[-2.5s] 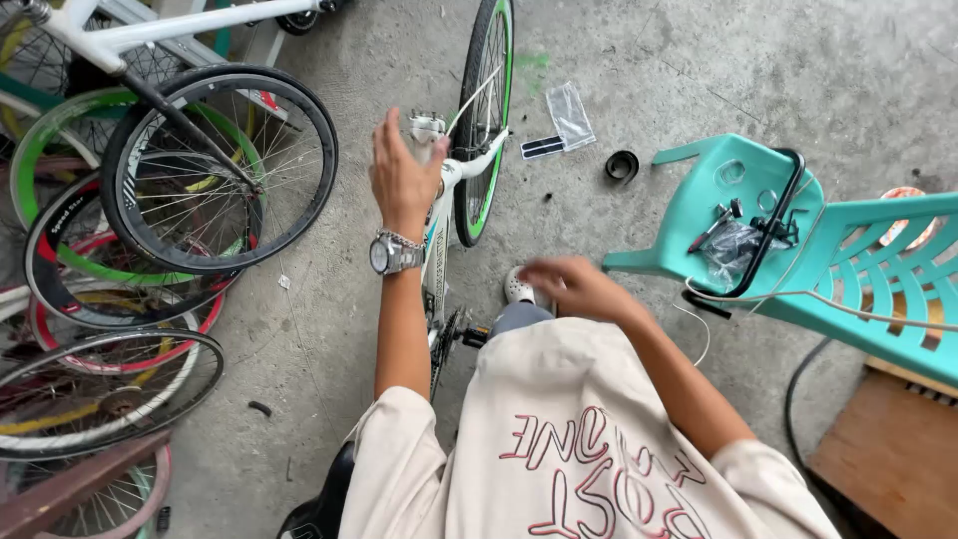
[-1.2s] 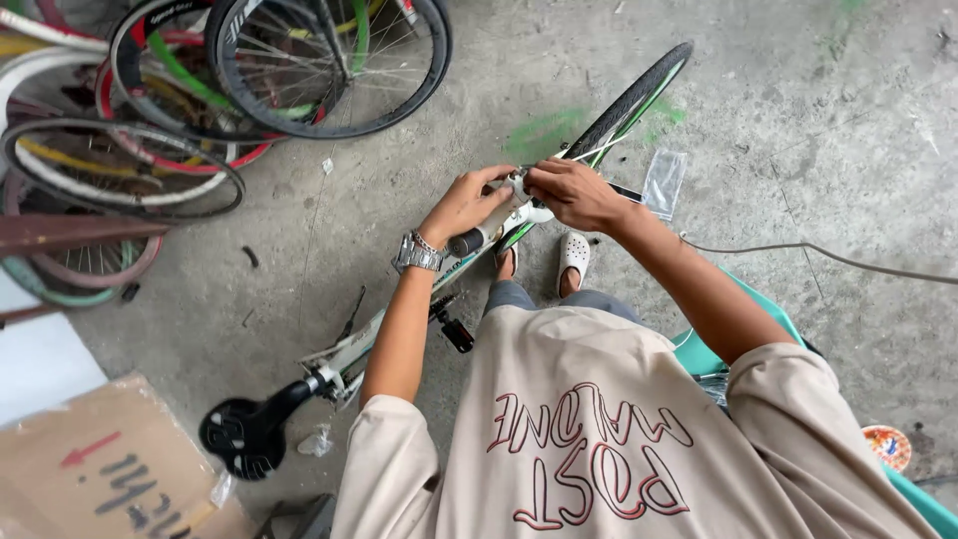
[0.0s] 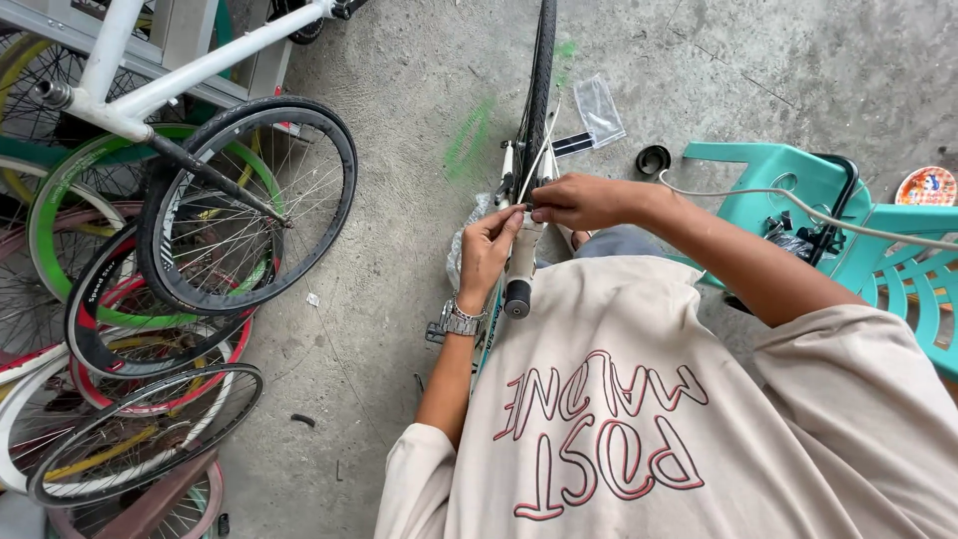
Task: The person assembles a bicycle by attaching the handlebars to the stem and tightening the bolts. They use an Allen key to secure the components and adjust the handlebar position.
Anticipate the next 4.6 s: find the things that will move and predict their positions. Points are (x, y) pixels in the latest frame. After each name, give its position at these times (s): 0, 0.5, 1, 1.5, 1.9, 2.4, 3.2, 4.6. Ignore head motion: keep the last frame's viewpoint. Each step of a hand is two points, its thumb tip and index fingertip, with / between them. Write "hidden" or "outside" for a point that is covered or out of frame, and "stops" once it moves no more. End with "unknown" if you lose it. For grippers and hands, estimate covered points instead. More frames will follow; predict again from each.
white bicycle with green rims: (506, 292) (505, 291) (505, 292) (505, 292) (505, 292) (505, 289) (502, 291) (519, 270)
left hand: (520, 213)/(526, 204) (520, 213)/(526, 202) (520, 212)/(528, 203) (513, 212)/(526, 205) (512, 212)/(522, 208) (507, 206)/(512, 209) (512, 233)/(502, 193) (530, 224)/(532, 213)
right hand: (537, 216)/(545, 216) (536, 214)/(546, 214) (535, 216)/(544, 217) (538, 220)/(539, 214) (534, 217)/(534, 216) (525, 216)/(549, 219) (504, 216)/(520, 213) (508, 218)/(518, 210)

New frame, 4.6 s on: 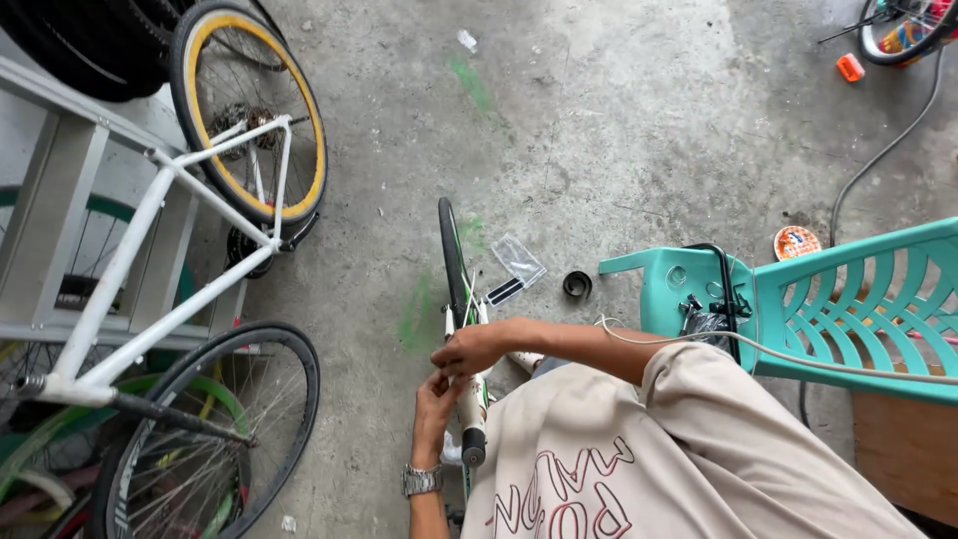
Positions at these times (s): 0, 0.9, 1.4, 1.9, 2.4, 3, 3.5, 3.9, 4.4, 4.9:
white bicycle with green rims: (469, 419) (464, 438) (463, 435) (464, 442) (465, 444) (468, 447) (470, 446) (466, 444) (465, 444) (484, 407)
right hand: (446, 375)/(453, 366) (443, 366)/(444, 364) (434, 361)/(465, 362) (442, 365)/(438, 361) (443, 365)/(437, 363) (461, 361)/(466, 356) (466, 363)/(464, 362) (463, 362)/(453, 362) (458, 363)/(461, 360) (447, 369)/(446, 365)

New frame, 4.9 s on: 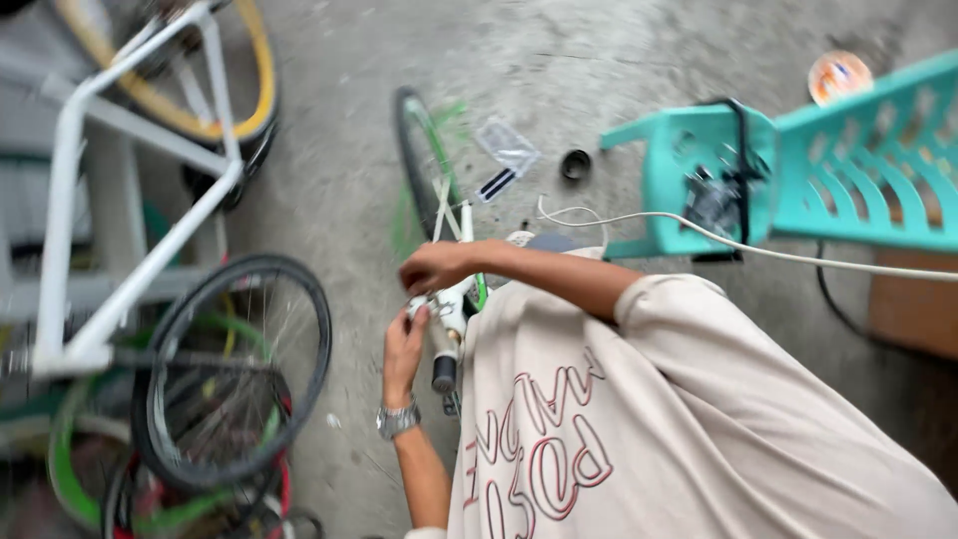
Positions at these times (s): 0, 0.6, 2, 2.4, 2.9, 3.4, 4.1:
white bicycle with green rims: (454, 329) (474, 337) (487, 326) (488, 329) (497, 320) (505, 312) (490, 354)
metal Allen key: hidden hidden hidden hidden (790, 175) (786, 189) (705, 220)
left hand: (422, 307)/(427, 306) (428, 310)/(397, 288) (427, 293)/(409, 304) (415, 299)/(416, 302) unknown
right hand: (409, 297)/(409, 291) (393, 288)/(406, 294) (759, 256)/(748, 257) (760, 239)/(750, 240) (789, 177)/(788, 172) (778, 185)/(784, 189) (717, 209)/(715, 212)

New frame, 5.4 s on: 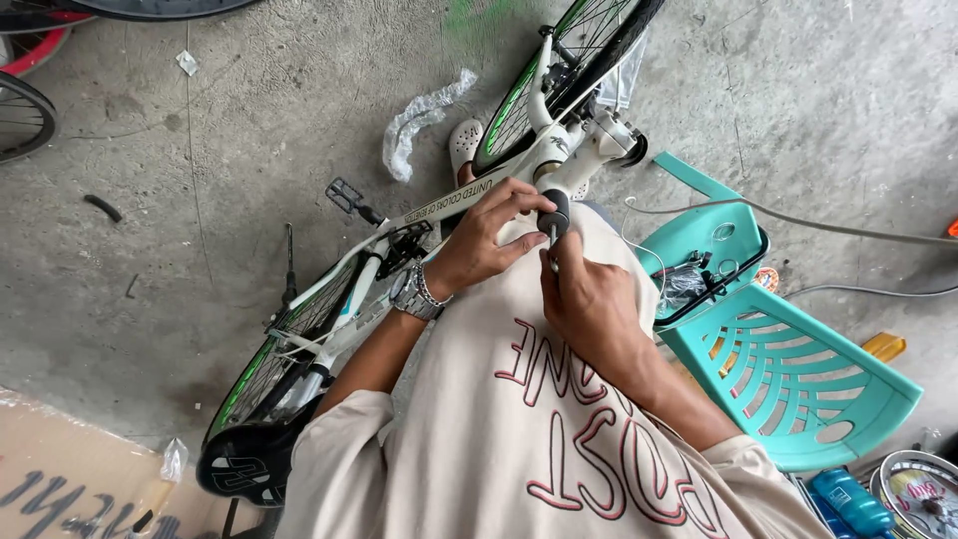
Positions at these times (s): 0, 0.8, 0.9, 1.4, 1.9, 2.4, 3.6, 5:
white bicycle with green rims: (457, 217) (420, 231) (419, 232) (404, 240) (400, 243) (418, 249) (484, 231) (434, 281)
metal Allen key: (552, 244) (552, 230) (548, 230) (562, 213) hidden hidden (542, 247) hidden
left hand: (549, 235)/(555, 206) (577, 221)/(578, 206) (557, 221)/(573, 210) (552, 221)/(564, 212) (572, 232)/(579, 202) (572, 221)/(568, 147) (581, 223)/(579, 203) (578, 208)/(577, 209)
right hand: (546, 264)/(560, 257) (556, 243)/(577, 251) (556, 244)/(573, 253) (549, 241)/(571, 249) (530, 250)/(552, 247) (483, 264)/(500, 228) (443, 273)/(403, 247) (504, 304)/(488, 265)

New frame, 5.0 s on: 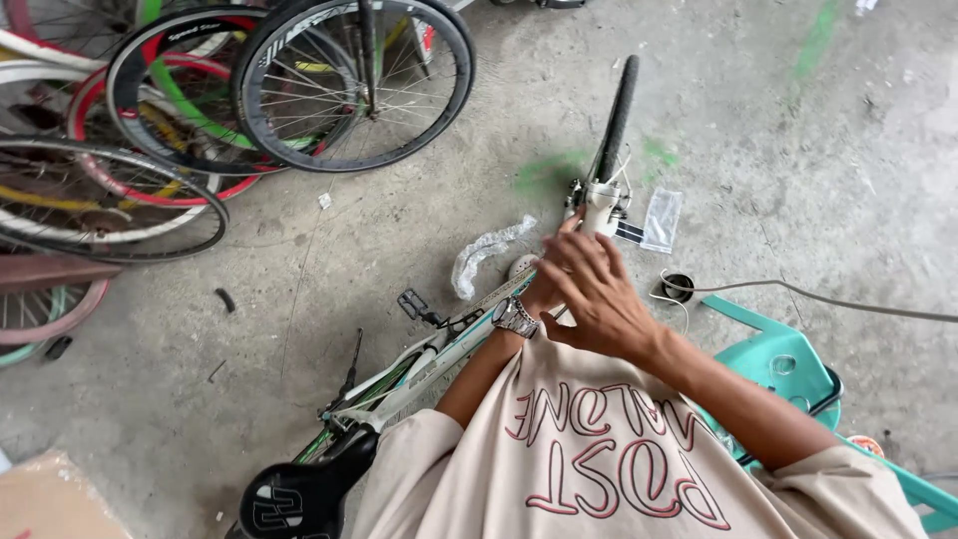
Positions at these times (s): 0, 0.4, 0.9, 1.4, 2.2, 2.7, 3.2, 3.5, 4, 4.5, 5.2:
white bicycle with green rims: (486, 314) (491, 310) (493, 307) (485, 315) (488, 312) (487, 308) (488, 310) (484, 309) (509, 287) (513, 293) (494, 294)
metal Allen key: hidden (583, 295) (607, 270) (573, 237) (601, 245) (584, 283) (611, 268) (577, 256) (661, 249) (619, 278) (616, 261)
left hand: (607, 259)/(606, 260) (607, 253)/(605, 258) (604, 254)/(602, 260) (607, 259)/(601, 263) (608, 254)/(605, 260) (606, 248)/(605, 257) (607, 254)/(607, 260) (551, 233)/(566, 195) (617, 263)/(602, 249) (609, 270)/(609, 239) (579, 273)/(579, 275)
right hand: (542, 314)/(531, 261) (563, 326)/(581, 298) (627, 274)/(626, 275) (521, 272)/(523, 278) (614, 233)/(608, 233) (564, 318)/(568, 321) (635, 273)/(638, 265) (569, 241)/(564, 230) (665, 265)/(676, 226) (642, 280)/(630, 279) (632, 261)/(618, 276)

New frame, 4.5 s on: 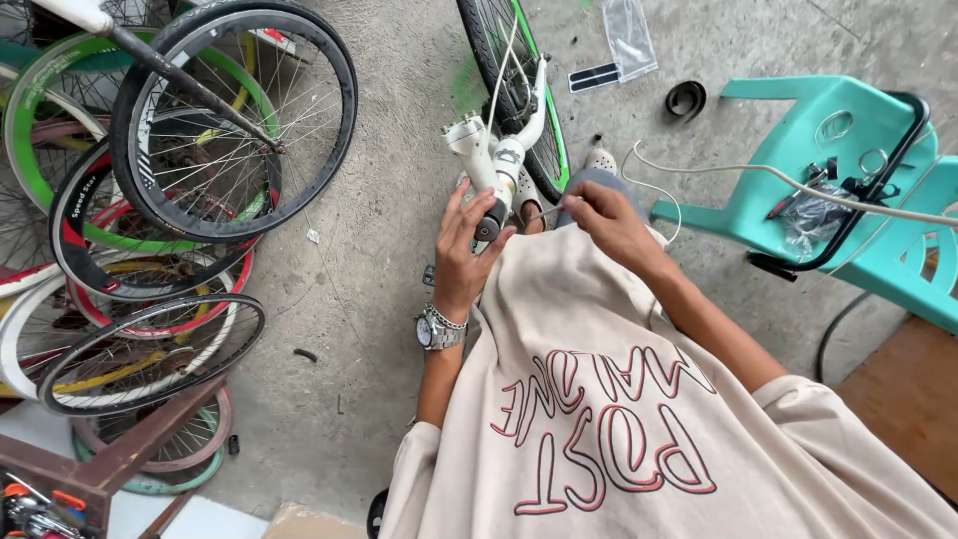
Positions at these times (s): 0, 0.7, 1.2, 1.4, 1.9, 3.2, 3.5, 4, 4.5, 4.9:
white bicycle with green rims: (491, 247) (482, 250) (484, 246) (484, 252) (485, 247) (484, 280) (482, 280) (487, 289) stops
metal Allen key: (548, 211) (527, 205) (527, 210) (535, 198) (532, 215) (541, 210) (540, 215) (517, 241) hidden hidden
left hand: (517, 228)/(495, 199) (507, 229)/(511, 227) (493, 230)/(490, 229) (482, 231)/(477, 209) (489, 227)/(486, 219) (486, 219)/(499, 228) (483, 213)/(502, 231) (498, 243)/(511, 236) (452, 248)/(480, 245) (461, 242)/(472, 236)
right hand: (571, 201)/(562, 203) (543, 195)/(539, 217) (547, 212)/(539, 206) (555, 194)/(548, 194) (543, 221)/(541, 235) (560, 213)/(555, 217) (558, 217)/(553, 224) (531, 244)/(525, 243) (484, 298)/(439, 263) (514, 276)/(501, 272)

